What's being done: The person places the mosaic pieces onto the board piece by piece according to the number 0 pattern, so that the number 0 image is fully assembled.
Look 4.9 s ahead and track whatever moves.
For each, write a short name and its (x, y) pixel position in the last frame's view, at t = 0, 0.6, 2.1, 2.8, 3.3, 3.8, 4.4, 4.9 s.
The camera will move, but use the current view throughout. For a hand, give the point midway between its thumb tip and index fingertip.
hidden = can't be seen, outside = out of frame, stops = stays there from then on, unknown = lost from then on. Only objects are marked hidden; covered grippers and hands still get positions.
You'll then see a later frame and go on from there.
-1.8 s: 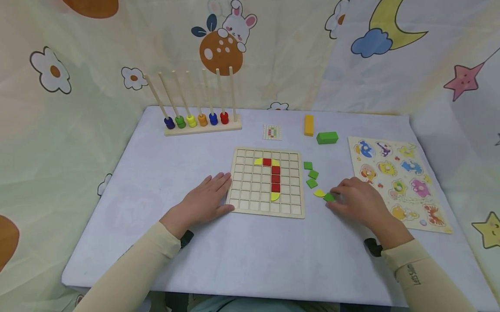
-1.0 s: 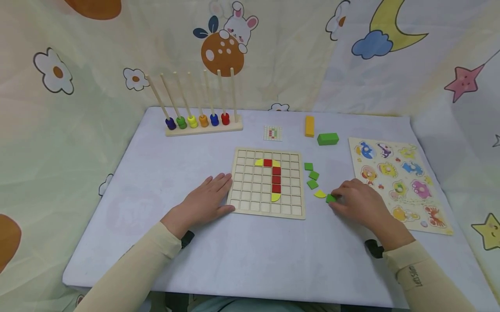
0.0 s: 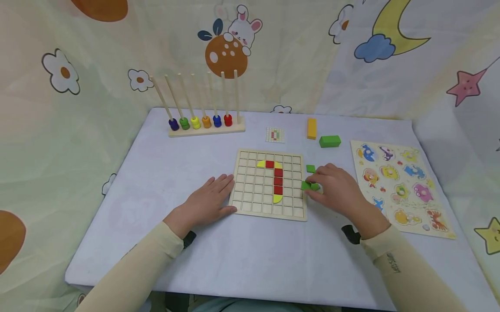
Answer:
green square mosaic tile: (305, 186) (278, 188) (268, 197) stops
right hand: (309, 189) (281, 191) (268, 200) (269, 200) (270, 199) (289, 192) (315, 190) (324, 195)

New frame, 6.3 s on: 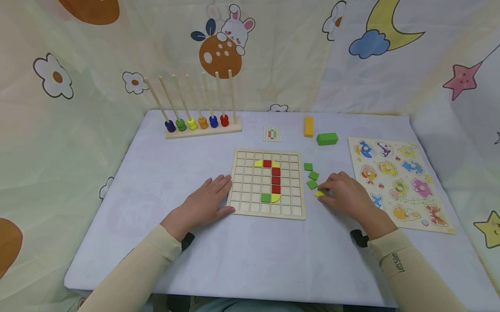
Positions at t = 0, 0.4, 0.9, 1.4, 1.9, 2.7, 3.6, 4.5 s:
yellow quarter-circle mosaic tile: (319, 193) (318, 193) (298, 186) (268, 192) (258, 195) stops
right hand: (322, 197) (321, 195) (300, 190) (270, 196) (259, 199) (258, 200) (259, 200) (261, 197)

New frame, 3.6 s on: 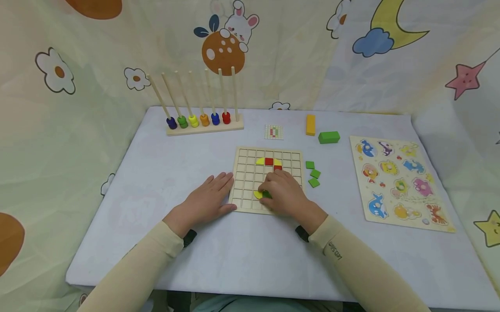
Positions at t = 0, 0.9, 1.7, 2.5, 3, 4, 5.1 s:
green square mosaic tile: (314, 182) (314, 182) (314, 182) (314, 182) (314, 182) (313, 181) (307, 175)
right hand: (261, 198) (263, 195) (296, 173) (320, 175) (320, 182) (319, 186) (311, 179)

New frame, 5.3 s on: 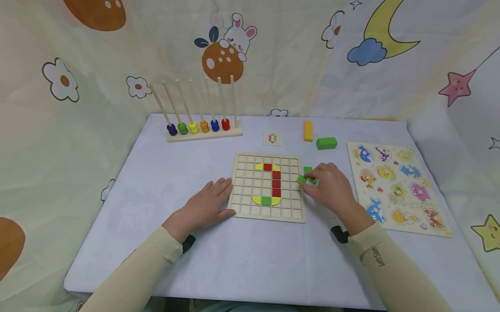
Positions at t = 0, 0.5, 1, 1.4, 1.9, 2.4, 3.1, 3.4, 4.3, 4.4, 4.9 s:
green square mosaic tile: (302, 179) (289, 175) (271, 171) (264, 171) (259, 172) stops
right hand: (306, 182) (293, 178) (275, 174) (267, 174) (263, 175) (261, 175) (263, 175) (261, 175) (268, 166) (272, 163) (285, 159)

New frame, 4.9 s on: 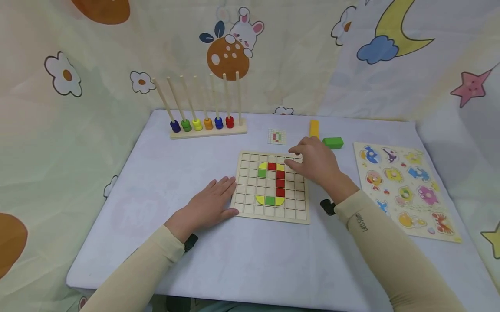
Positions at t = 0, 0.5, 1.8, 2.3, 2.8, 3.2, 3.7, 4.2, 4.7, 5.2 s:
green square mosaic tile: (319, 179) (319, 179) (318, 179) (318, 179) (318, 179) (314, 175) (302, 173) (280, 170) (266, 174) (261, 178)
right hand: (290, 159) (308, 163) (321, 182) (321, 182) (321, 182) (318, 178) (305, 176) (284, 173) (270, 175) (263, 181)

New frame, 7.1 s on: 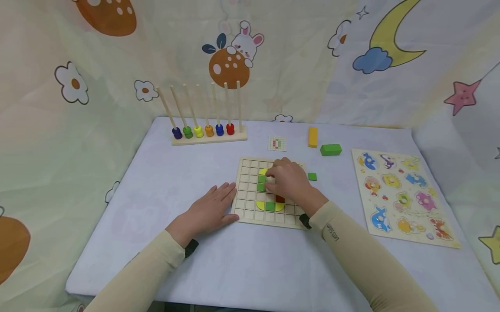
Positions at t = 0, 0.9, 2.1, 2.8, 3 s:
right hand: (268, 181) (299, 167) (315, 176) (316, 179) (317, 180)

